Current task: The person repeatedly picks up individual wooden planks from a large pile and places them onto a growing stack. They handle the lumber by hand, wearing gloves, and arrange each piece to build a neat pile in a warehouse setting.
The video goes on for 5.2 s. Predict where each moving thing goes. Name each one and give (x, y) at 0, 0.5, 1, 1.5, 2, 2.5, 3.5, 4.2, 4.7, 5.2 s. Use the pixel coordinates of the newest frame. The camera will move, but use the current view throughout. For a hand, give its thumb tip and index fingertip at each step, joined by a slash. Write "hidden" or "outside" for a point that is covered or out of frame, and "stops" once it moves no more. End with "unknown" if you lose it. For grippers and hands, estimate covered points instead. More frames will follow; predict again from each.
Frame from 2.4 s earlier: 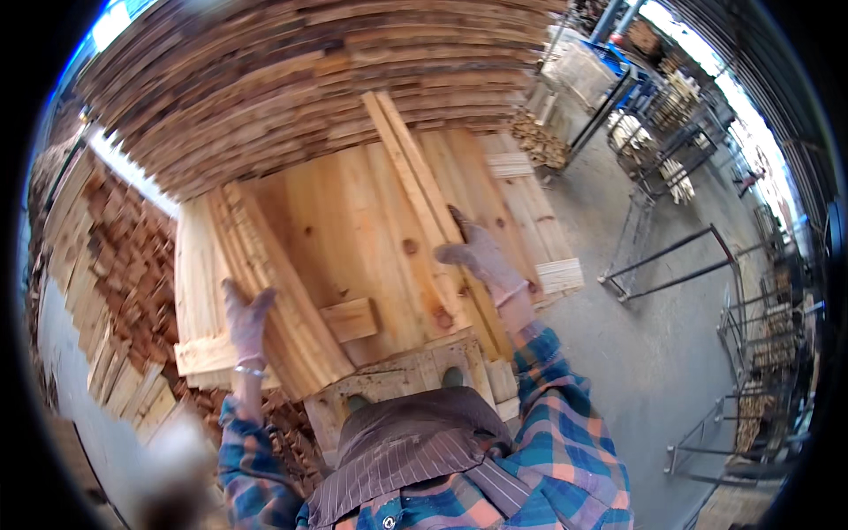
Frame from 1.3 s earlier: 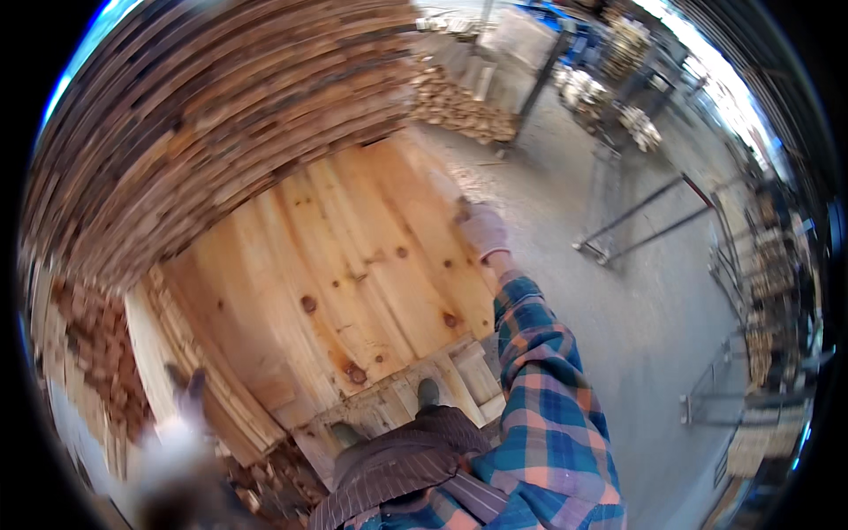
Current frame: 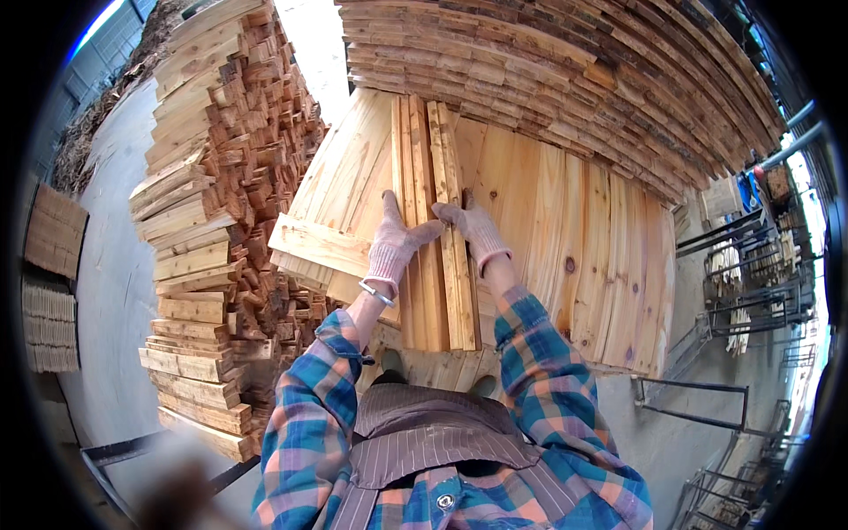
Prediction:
wide orange-toned plank: (419, 225) (341, 213) (345, 215) (335, 234) (301, 226) (344, 227) (394, 216) (357, 214) hidden hidden
pale narrow plank: (448, 223) (436, 162) (423, 133) (432, 147) (432, 147) (443, 147) (457, 138) stops
golden narrow plank: hidden hidden hidden hidden hidden hidden (413, 216) (591, 226) (616, 218) (614, 210)
left hand: (442, 227)/(396, 198) (341, 237)/(324, 210) (338, 236)/(324, 212) (315, 233)/(314, 224) (274, 233)/(280, 222) (323, 237)/(315, 221) (407, 226)/(371, 191) (357, 222)/(339, 203) (396, 201)/(370, 164) (397, 175)/(375, 140)
right hand: (440, 210)/(458, 200) (452, 186)/(455, 138) (440, 153)/(428, 114) (603, 349)/(596, 311) (600, 347)/(590, 321) (532, 219)/(531, 182) (402, 202)/(415, 192) (614, 247)/(601, 219) (593, 210)/(588, 194) (475, 178)/(484, 149)

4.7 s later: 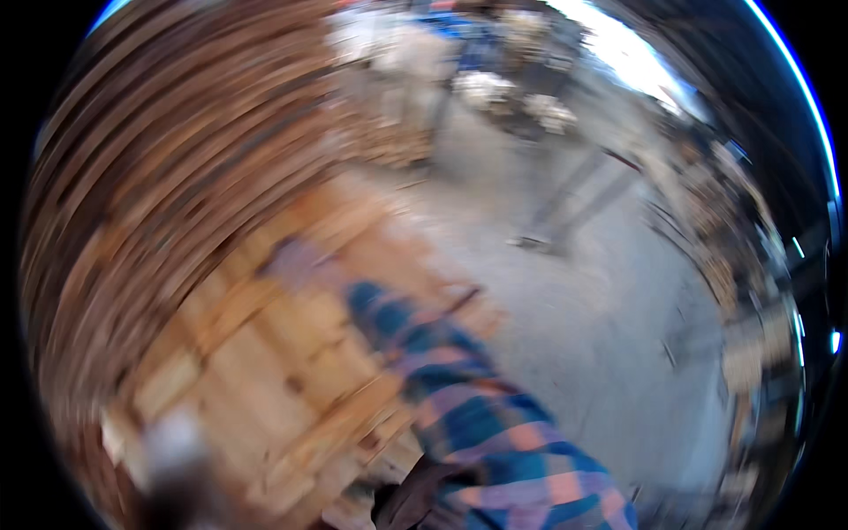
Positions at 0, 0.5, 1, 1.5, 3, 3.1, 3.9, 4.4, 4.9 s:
wide orange-toned plank: hidden hidden hidden (192, 505) (169, 499) (164, 508) (143, 469) (133, 447) (172, 502)
golden narrow plank: (292, 262) (275, 272) (237, 299) (262, 291) stops
left hand: (189, 470)/(155, 470) (169, 448)/(138, 445) (179, 486)/(153, 489) (192, 491)/(174, 494) (151, 500)/(140, 485) (146, 498)/(138, 486) (141, 470)/(138, 465) (154, 492)/(155, 490) outside
right hand: (270, 284)/(253, 278) (189, 389)/(168, 361) (189, 393)/(165, 365) (209, 493)/(188, 456) (182, 495)/(171, 473) (175, 507)/(162, 489) (179, 504)/(175, 496) (199, 510)/(172, 479) (184, 490)/(165, 469)

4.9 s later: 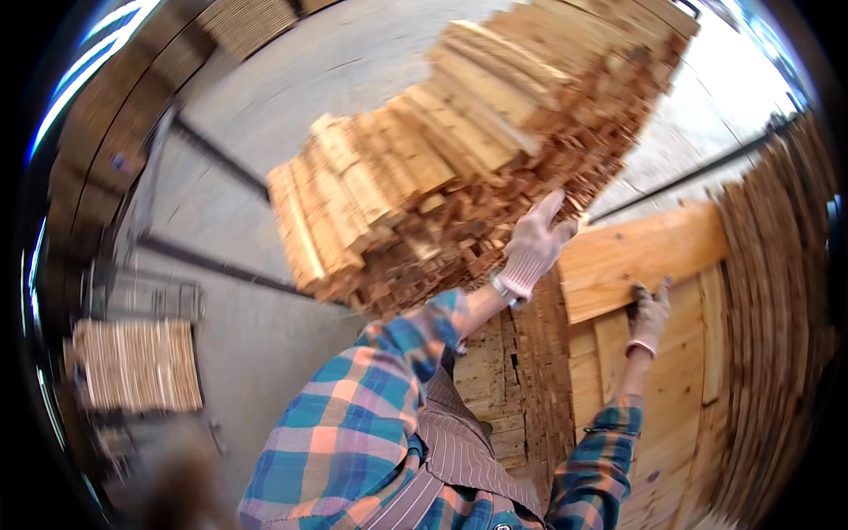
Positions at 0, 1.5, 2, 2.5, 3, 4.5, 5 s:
wide orange-toned plank: (643, 258) (665, 269) stops
bundle of pale knotty planks: (444, 132) (444, 132) (357, 151) (370, 155) (392, 200) (641, 343) (660, 454)
left hand: (563, 239)/(544, 213) (375, 246)/(357, 246) (380, 226)/(365, 232) (381, 209)/(370, 219) (397, 270)/(390, 267) (498, 328)/(516, 315) (650, 314)/(651, 292)
right hand: (641, 283)/(659, 272) (393, 207)/(406, 179) (410, 210)/(425, 179) (416, 200)/(425, 184) (458, 236)/(457, 239) (639, 418)/(625, 358) (654, 527)/(661, 525)

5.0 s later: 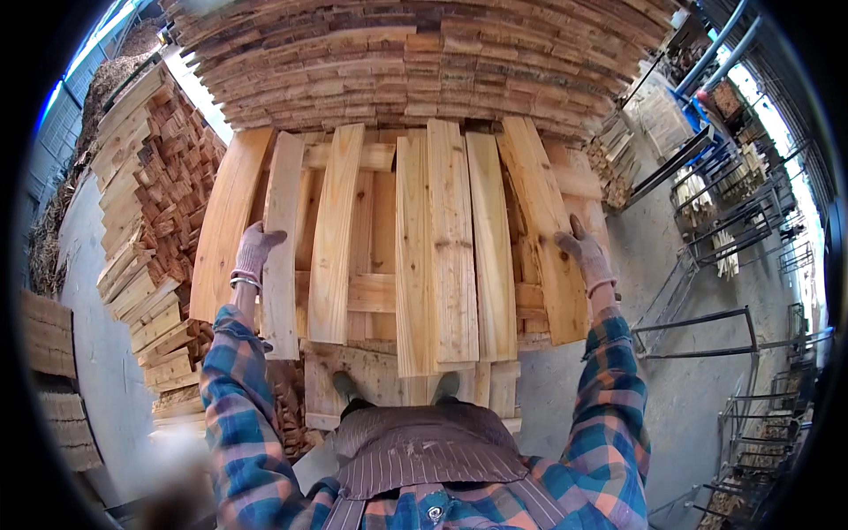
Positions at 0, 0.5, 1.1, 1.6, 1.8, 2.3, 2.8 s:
bundle of pale knotty planks: (431, 241) (440, 243) (449, 236) (419, 253) stops
golden knotty plank: (546, 228) (544, 228) (532, 228) (533, 229) (538, 230) (529, 233) (519, 238)
left hand: (286, 234)/(277, 224) (461, 269)/(439, 221) (485, 261)/(457, 222) (292, 253)/(269, 220) (317, 251)/(302, 226) (253, 246)/(229, 235) (254, 251)/(228, 239)
right hand: (562, 238)/(575, 223) (557, 234)/(558, 224) (539, 233)/(538, 227) (544, 236)/(542, 226) (549, 238)/(547, 233) (540, 239)/(541, 237) (524, 244)/(551, 227)

